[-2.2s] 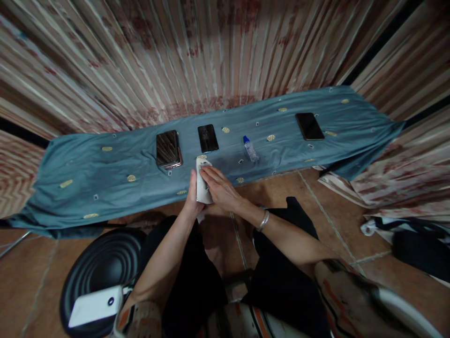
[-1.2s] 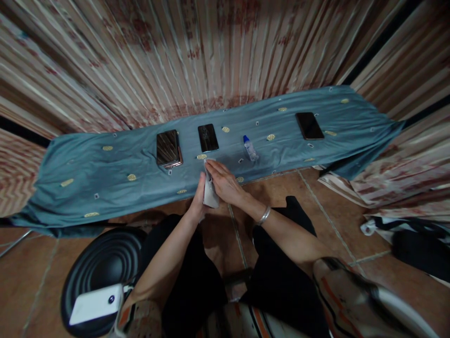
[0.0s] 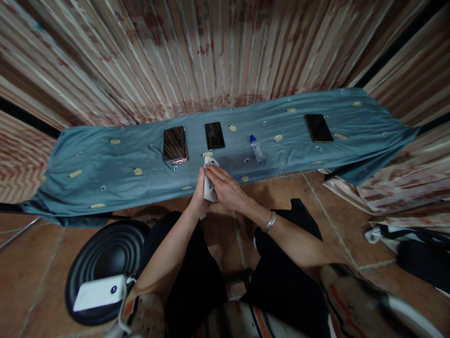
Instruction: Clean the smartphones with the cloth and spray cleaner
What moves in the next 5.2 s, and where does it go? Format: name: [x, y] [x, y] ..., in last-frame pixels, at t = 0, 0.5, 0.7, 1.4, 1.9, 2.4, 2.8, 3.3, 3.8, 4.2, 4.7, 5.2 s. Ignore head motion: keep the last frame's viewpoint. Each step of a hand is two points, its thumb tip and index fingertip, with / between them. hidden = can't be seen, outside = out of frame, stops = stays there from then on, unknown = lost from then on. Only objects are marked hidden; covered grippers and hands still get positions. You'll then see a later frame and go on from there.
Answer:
white smartphone: [210, 180] [210, 180] [208, 178] [205, 173] [204, 173] [204, 174] [201, 175] [205, 175] [209, 178] [207, 177] [204, 176] [202, 175]
small grey cleaning cloth: [210, 178] [210, 180] [207, 183] [204, 193] [202, 196] [202, 197] [201, 200] [207, 192] [212, 176] [211, 177] [206, 193] [203, 199]
left hand: [202, 169]/[215, 165] [202, 170]/[216, 167] [197, 168]/[213, 167] [195, 168]/[212, 166] [193, 168]/[211, 170] [193, 168]/[211, 170] [188, 167]/[208, 167] [196, 168]/[212, 166] [202, 169]/[215, 165] [199, 168]/[212, 164] [194, 168]/[211, 168] [190, 168]/[210, 170]
right hand: [214, 183]/[202, 170] [215, 183]/[202, 170] [212, 189]/[198, 176] [210, 193]/[194, 183] [207, 196]/[192, 186] [206, 196]/[192, 187] [206, 199]/[192, 194] [213, 191]/[200, 181] [216, 184]/[205, 170] [217, 183]/[205, 169] [210, 194]/[196, 182] [205, 200]/[192, 192]

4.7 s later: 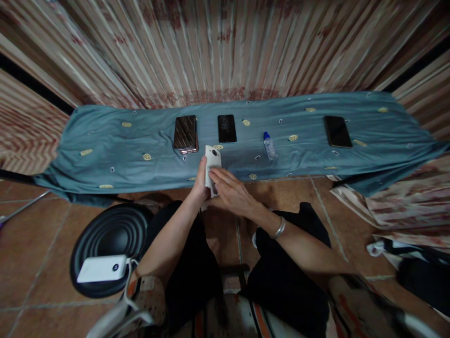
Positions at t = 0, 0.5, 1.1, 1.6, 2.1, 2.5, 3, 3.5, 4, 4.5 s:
white smartphone: [212, 168] [210, 167] [202, 165] [209, 166] [214, 170] [214, 170] [209, 166] [203, 164] stops
small grey cleaning cloth: [214, 185] [210, 191] [211, 188] [216, 177] [220, 163] [220, 158] [217, 165] [216, 175] [213, 187] [209, 187]
left hand: [203, 159]/[221, 161] [199, 158]/[219, 163] [191, 154]/[210, 156] [201, 154]/[214, 157] [207, 158]/[219, 154] [205, 159]/[219, 154] [199, 156]/[214, 150] [191, 152]/[209, 154] [191, 153]/[210, 153] [193, 157]/[213, 159]
right hand: [218, 186]/[205, 173] [212, 192]/[200, 183] [217, 188]/[204, 178] [219, 183]/[208, 167] [222, 168]/[215, 152] [222, 160]/[215, 148] [219, 167]/[212, 154] [218, 177]/[208, 167] [218, 184]/[209, 177] [213, 184]/[204, 179]

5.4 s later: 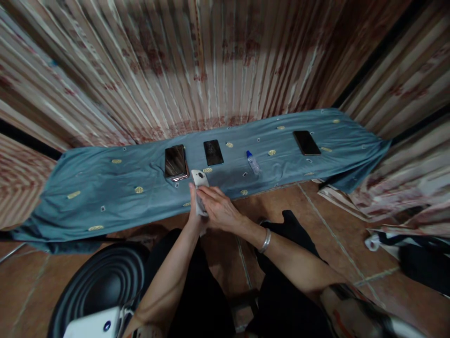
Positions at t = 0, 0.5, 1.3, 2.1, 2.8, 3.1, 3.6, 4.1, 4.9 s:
white smartphone: [201, 189] [212, 198] [212, 198] [209, 195] [203, 192] [201, 190] [199, 190] [203, 190] [217, 201]
small grey cleaning cloth: [201, 204] [208, 182] [217, 184] [217, 187] [212, 194] [213, 199] [213, 205] [215, 196] [217, 183]
left hand: [190, 183]/[203, 186] [205, 187]/[211, 178] [202, 188]/[213, 185] [200, 186]/[211, 181] [191, 182]/[206, 179] [188, 180]/[204, 180] [185, 182]/[204, 178] [189, 184]/[210, 183] [209, 188]/[220, 180]
right hand: [204, 202]/[192, 192] [211, 188]/[201, 175] [217, 183]/[209, 174] [206, 189]/[208, 179] [212, 194]/[205, 187] [212, 201]/[205, 196] [214, 210]/[206, 202] [205, 216]/[198, 202] [221, 189]/[210, 176]

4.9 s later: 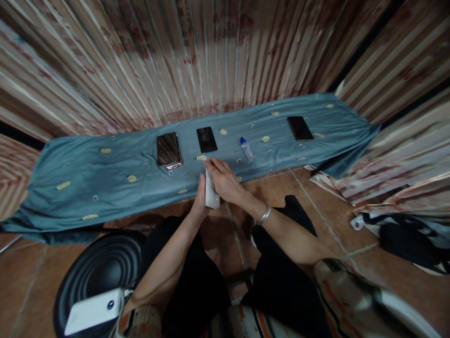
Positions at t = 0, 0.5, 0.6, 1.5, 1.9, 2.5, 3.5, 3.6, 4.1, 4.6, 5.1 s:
white smartphone: [211, 188] [207, 184] [205, 183] [200, 178] [205, 185] [204, 186] [202, 190] [201, 189] [197, 187] [191, 179] [188, 177]
small grey cleaning cloth: [210, 169] [204, 180] [202, 183] [198, 192] [201, 174] [209, 170] [201, 176] [200, 178] [197, 177] [196, 191] [200, 189]
left hand: [202, 174]/[213, 166] [196, 174]/[211, 170] [195, 173]/[211, 172] [187, 172]/[207, 174] [195, 175]/[209, 170] [193, 176]/[205, 170] [194, 177]/[205, 170] [192, 179]/[204, 172] [189, 177]/[202, 173] [180, 173]/[199, 177] [174, 171]/[193, 169]
right hand: [214, 175]/[203, 162] [212, 189]/[197, 179] [212, 193]/[195, 184] [210, 202]/[191, 195] [209, 187]/[195, 175] [213, 176]/[202, 164] [205, 188]/[193, 176] [205, 190]/[192, 179] [203, 191]/[190, 180] [206, 208]/[185, 198] [212, 203]/[195, 190]

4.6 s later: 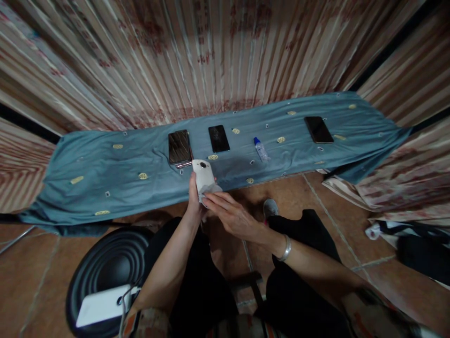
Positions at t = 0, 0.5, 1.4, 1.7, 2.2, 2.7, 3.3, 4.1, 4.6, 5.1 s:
white smartphone: [204, 179] [200, 176] [217, 182] [221, 185] [225, 186] [227, 190] [228, 194] [224, 189] [220, 187] [220, 188]
small grey cleaning cloth: [210, 192] [213, 190] [227, 186] [231, 181] [235, 184] [237, 181] [233, 173] [233, 179] [229, 184] [230, 186]
left hand: [192, 172]/[212, 177] [186, 169]/[205, 168] [208, 170]/[222, 171] [213, 174]/[226, 173] [218, 176]/[234, 176] [223, 178]/[235, 181] [227, 180]/[236, 181] [220, 174]/[234, 177] [213, 173]/[227, 175] [215, 173]/[227, 178]
right hand: [219, 210]/[198, 200] [225, 205]/[209, 191] [230, 188]/[219, 177] [233, 181]/[223, 173] [236, 177]/[229, 170] [238, 172]/[229, 166] [238, 172]/[226, 164] [234, 177]/[226, 169] [229, 184]/[223, 177] [228, 185]/[222, 178]

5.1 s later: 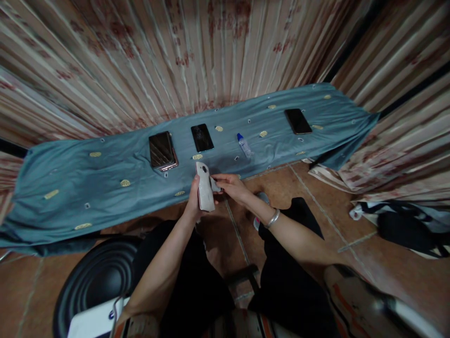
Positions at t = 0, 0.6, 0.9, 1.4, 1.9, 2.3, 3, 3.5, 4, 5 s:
white smartphone: [205, 188] [205, 188] [200, 186] [198, 186] [192, 182] [199, 186] [204, 182] [201, 180] [205, 178] [201, 184]
small grey cleaning cloth: [215, 185] [217, 187] [214, 197] [204, 221] [208, 213] [214, 206] [216, 207] [222, 190] [206, 183] [197, 161]
left hand: [198, 173]/[212, 177] [199, 173]/[209, 176] [196, 171]/[204, 174] [202, 176]/[195, 175] [198, 174]/[186, 171] [204, 175]/[192, 172] [185, 170]/[198, 170] [185, 174]/[203, 169] [188, 171]/[207, 173] [187, 178]/[199, 170]
right hand: [213, 184]/[207, 178] [214, 186]/[208, 181] [212, 198]/[206, 191] [205, 213]/[205, 209] [212, 204]/[208, 202] [207, 203]/[206, 196] [211, 197]/[210, 193] [217, 185]/[215, 180] [210, 199]/[193, 188] [204, 179]/[191, 163]

